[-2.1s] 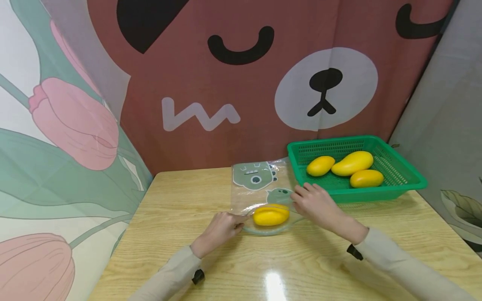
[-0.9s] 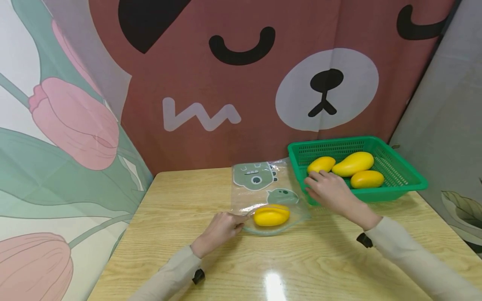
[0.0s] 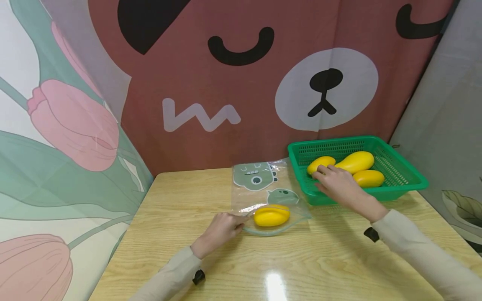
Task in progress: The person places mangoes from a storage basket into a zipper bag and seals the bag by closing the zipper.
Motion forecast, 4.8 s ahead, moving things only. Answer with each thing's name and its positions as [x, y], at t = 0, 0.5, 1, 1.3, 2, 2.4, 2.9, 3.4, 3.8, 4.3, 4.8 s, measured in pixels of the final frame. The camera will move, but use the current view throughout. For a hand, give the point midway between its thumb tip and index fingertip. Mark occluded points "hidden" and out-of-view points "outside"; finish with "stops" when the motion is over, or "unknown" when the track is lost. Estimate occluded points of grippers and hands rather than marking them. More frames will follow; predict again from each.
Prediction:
right hand: [317, 182] [320, 180] [321, 179] [323, 179] [331, 176] [334, 176] [338, 175] [342, 175] [346, 175] [353, 176] [357, 176]

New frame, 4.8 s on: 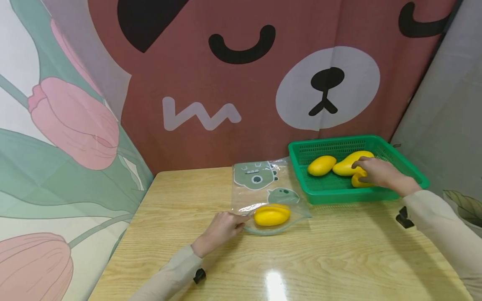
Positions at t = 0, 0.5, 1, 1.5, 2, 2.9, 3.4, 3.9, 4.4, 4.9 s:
right hand: [358, 175] [361, 175] [364, 176] stops

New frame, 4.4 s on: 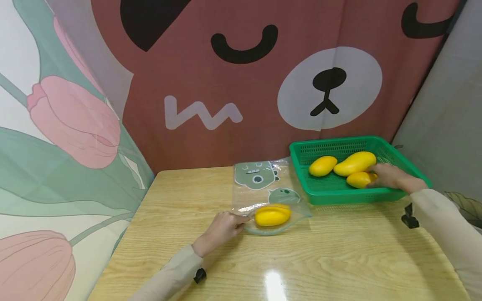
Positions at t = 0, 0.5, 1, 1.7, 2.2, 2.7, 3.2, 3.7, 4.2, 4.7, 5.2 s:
yellow mango: [363, 179] [363, 178] [361, 177] [360, 175] [359, 174] [357, 173] [353, 171] [352, 170] [351, 168] [350, 166] [348, 165]
right hand: [368, 179] [367, 177] [366, 177] [366, 175] [365, 175] [361, 173] [358, 171] [357, 170] [357, 167] [354, 165] [352, 164]

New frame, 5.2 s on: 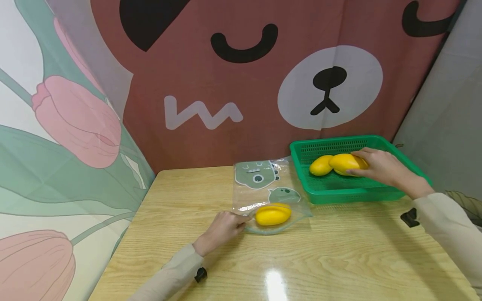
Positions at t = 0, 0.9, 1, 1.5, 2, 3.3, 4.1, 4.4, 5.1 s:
yellow mango: [349, 165] [346, 164] [346, 164] [343, 163] [340, 164] [330, 167] [324, 170] [323, 172] [318, 175]
right hand: [353, 163] [351, 162] [350, 162] [347, 163] [345, 164] [335, 169] [330, 172] [328, 174] [323, 177]

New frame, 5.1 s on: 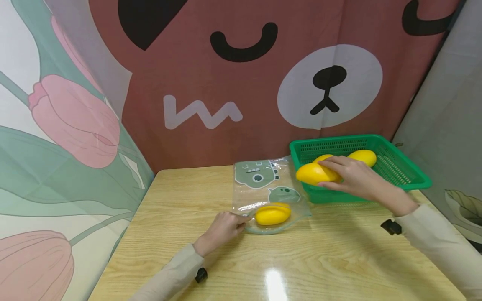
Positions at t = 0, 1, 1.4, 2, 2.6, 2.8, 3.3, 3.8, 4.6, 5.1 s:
yellow mango: [318, 175] [312, 178] [310, 181] [306, 185] [303, 189] [302, 191] [298, 197] [295, 200] [291, 211] [289, 217]
right hand: [323, 177] [316, 180] [314, 183] [310, 187] [308, 191] [307, 193] [303, 199] [299, 202] [294, 213] [291, 218]

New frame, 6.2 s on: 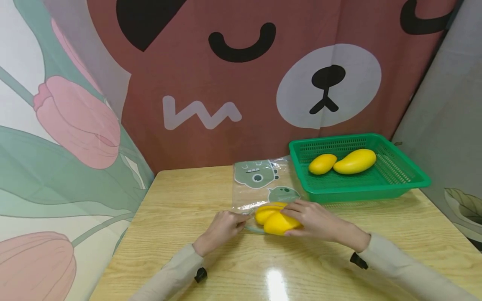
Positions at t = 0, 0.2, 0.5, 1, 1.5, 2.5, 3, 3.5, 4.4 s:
yellow mango: [282, 223] [281, 223] [279, 222] [276, 221] [274, 220] [268, 217] stops
yellow mango: [270, 212] [270, 212] [269, 211] [270, 208] [270, 206] [269, 201] [269, 198] stops

